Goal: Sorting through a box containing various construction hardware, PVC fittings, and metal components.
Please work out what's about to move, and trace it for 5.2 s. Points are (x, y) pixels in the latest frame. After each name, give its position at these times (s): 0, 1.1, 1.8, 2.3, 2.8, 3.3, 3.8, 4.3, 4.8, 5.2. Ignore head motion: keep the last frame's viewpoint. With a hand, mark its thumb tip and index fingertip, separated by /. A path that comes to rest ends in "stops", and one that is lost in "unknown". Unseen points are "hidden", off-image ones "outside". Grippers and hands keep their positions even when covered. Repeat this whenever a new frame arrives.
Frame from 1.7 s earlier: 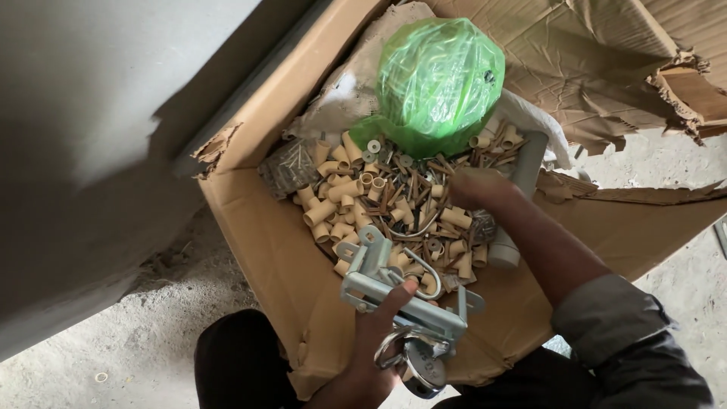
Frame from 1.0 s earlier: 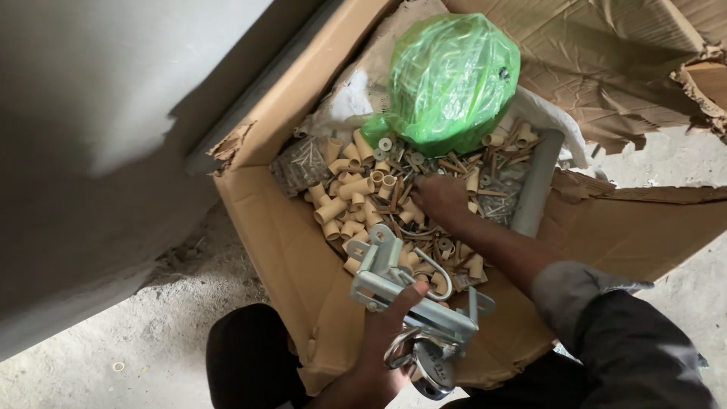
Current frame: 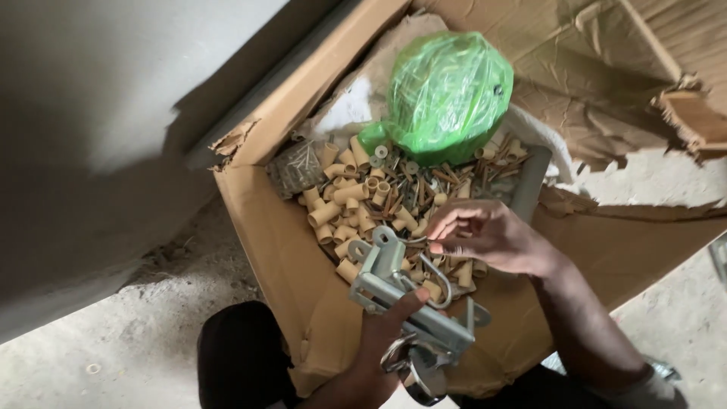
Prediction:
steel U-bolt: (432, 282) (447, 287) (449, 288) (449, 286) (448, 287) (448, 288) (445, 286) stops
right hand: (450, 251)/(435, 237) (444, 257)/(437, 256) (444, 260)/(428, 255) (441, 251)/(429, 259) (443, 252)/(425, 259) (436, 257)/(436, 263) (437, 253)/(424, 257) (438, 240)/(425, 256) (432, 248)/(423, 248) (431, 248)/(417, 248)

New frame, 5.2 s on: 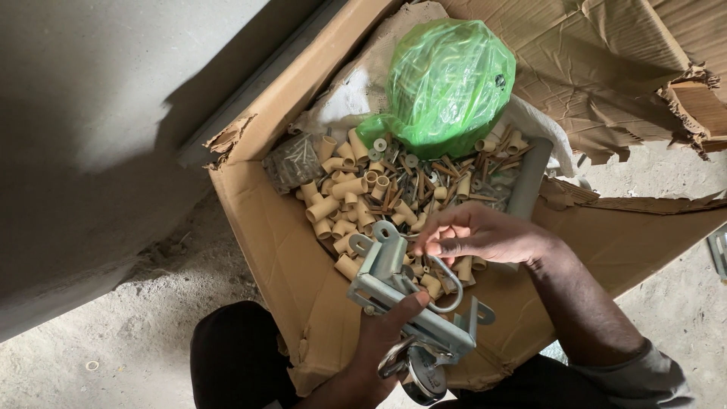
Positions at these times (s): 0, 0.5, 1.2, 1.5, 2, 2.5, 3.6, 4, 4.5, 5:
right hand: (433, 250)/(419, 249) (438, 227)/(421, 240) (439, 221)/(417, 221) (431, 248)/(419, 235) (450, 213)/(441, 228) (455, 190)/(436, 204) (448, 214)/(430, 220) (444, 207)/(430, 211) (435, 215)/(411, 224) (433, 210)/(429, 226)

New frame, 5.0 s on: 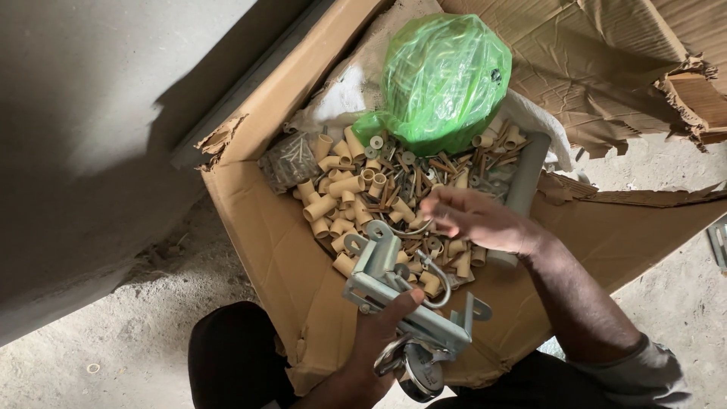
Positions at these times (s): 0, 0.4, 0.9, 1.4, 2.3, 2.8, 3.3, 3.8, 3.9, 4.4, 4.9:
steel U-bolt: (431, 283) (425, 267) (414, 260) (423, 268) (423, 278) (419, 280) stops
flat metal washer: hidden hidden hidden hidden hidden (446, 168) (472, 200) (467, 199) (465, 198) (468, 189) (460, 203)
left hand: (413, 295)/(413, 288) (415, 287)/(410, 280) (414, 296)/(418, 288) (408, 297)/(415, 289) (411, 351)/(415, 308) (406, 315)/(415, 298) (405, 316)/(416, 297) (408, 307)/(415, 296) (409, 333)/(415, 303) (426, 367)/(419, 306) (423, 358)/(418, 306)
right hand: (431, 209)/(427, 224) (433, 247)/(427, 248) (447, 263)/(437, 251) (460, 280)/(446, 265) (435, 171)/(429, 158) (448, 180)/(460, 177) (476, 202)/(472, 212) (470, 195)/(473, 210) (471, 194)/(472, 210) (473, 177)/(480, 196) (466, 203)/(472, 213)

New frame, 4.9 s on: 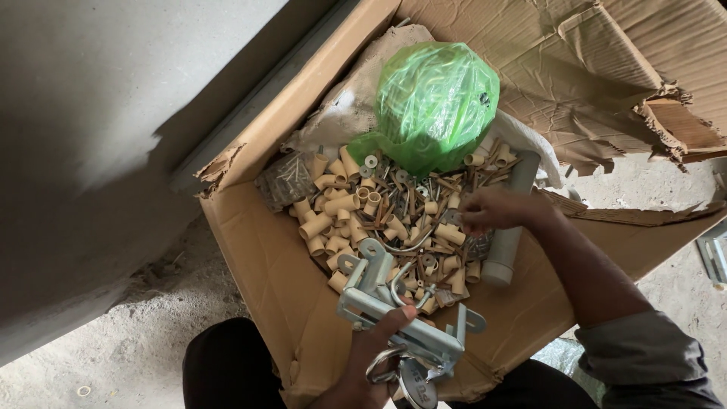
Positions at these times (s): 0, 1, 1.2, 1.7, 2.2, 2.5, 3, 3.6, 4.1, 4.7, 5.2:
grey metal brackets: (399, 314) (404, 314) (398, 313) (393, 309) (402, 311) (414, 312) (418, 302) stops
round steel padlock: (413, 383) (419, 381) (415, 381) (409, 376) (417, 375) (431, 382) (433, 374) stops
steel U-bolt: (410, 287) (414, 289) (412, 289) (405, 286) (416, 287) (430, 288) (431, 279) stops
shiny metal washer: (370, 161) (370, 161) (370, 161) (391, 183) (421, 213) (444, 237) (453, 226) (431, 244) (433, 241) (437, 235) (428, 240)
left hand: (417, 371)/(411, 318) (407, 312)/(416, 308) (403, 307)/(407, 301) (400, 307)/(398, 297) (413, 311)/(414, 303) (425, 314)/(430, 302) (426, 303)/(428, 293) stops
right hand: (458, 217)/(465, 226) (386, 194)/(385, 189) (390, 179)/(392, 179) (373, 172)/(375, 163) (392, 199)/(394, 198) (460, 239)/(441, 224) (464, 226)/(452, 213) (444, 241)/(432, 238) (445, 236)/(428, 236) (439, 242)/(432, 236) (438, 239)/(426, 230)

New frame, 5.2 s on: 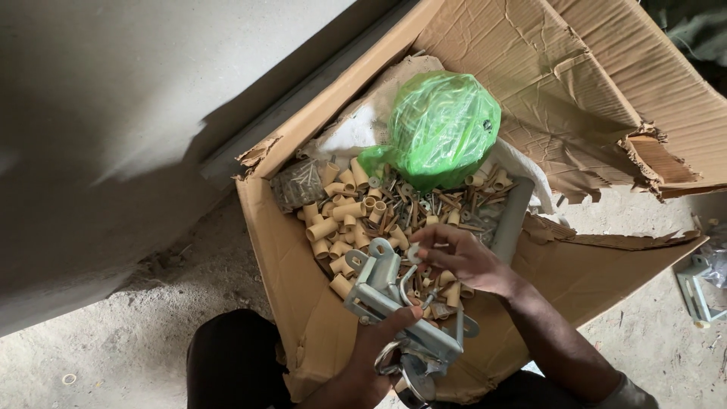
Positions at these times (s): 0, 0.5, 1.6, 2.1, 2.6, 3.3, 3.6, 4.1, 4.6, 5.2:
grey metal brackets: (401, 310) (401, 311) (403, 316) (400, 312) (404, 316) (402, 322) (403, 319) (417, 315) (419, 315) (415, 323)
round steel padlock: (412, 378) (412, 380) (413, 383) (410, 381) (413, 384) (406, 386) (408, 382) (424, 380) (424, 385) (422, 399)
steel U-bolt: (417, 289) (417, 288) (424, 291) (428, 302) (428, 304) (422, 300) (424, 297) (439, 293) (445, 295) (437, 303)
shiny metal washer: (416, 253) (416, 264) (427, 269) (430, 298) (407, 305) (404, 312) (405, 309) (421, 303) (428, 306) (420, 312)
small hex nut: hidden hidden hidden hidden hidden hidden hidden hidden (468, 272) (452, 277)
left hand: (410, 313)/(416, 308) (410, 316)/(418, 310) (412, 318)/(417, 311) (407, 310)/(409, 301) (415, 318)/(416, 305) (415, 325)/(401, 314) (414, 321)/(406, 314) (425, 320)/(434, 311) (435, 323)/(432, 311) (428, 329)/(427, 317)
right hand: (424, 254)/(414, 245) (425, 265)/(423, 261) (444, 270)/(437, 257) (449, 308)/(447, 283) (451, 313)/(439, 289) (432, 206)/(434, 209) (427, 208)/(433, 205) (479, 227)/(464, 219) (475, 269)/(484, 271) (464, 280)/(462, 272)

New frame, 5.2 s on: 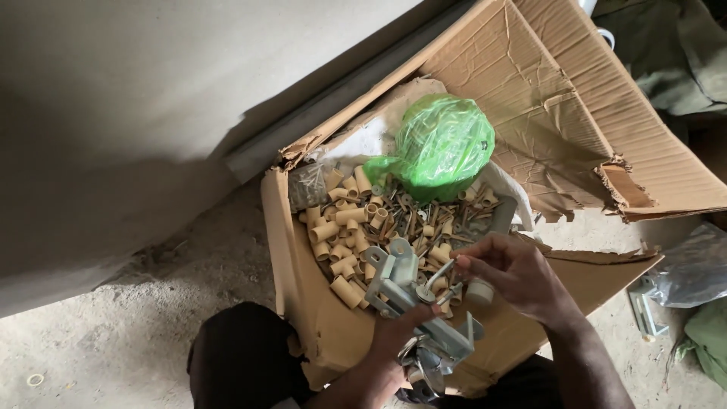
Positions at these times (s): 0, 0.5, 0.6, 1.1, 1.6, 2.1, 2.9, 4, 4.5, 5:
steel U-bolt: (438, 286) (443, 286) (444, 285) (443, 288) (446, 285) (445, 287) (443, 288) (447, 292) (454, 293) (452, 288)
small hex nut: (454, 261) (461, 262) (462, 262) (462, 265) (462, 264) (461, 263) (459, 266) (459, 272) (476, 275) (467, 269)
right hand: (467, 263)/(462, 258) (474, 261)/(452, 256) (473, 262)/(454, 256) (473, 267)/(457, 258) (469, 259)/(458, 265) (480, 254)/(459, 269) (476, 255)/(458, 256) (461, 277)/(451, 273) (478, 256)/(480, 272) (469, 279)/(478, 278)

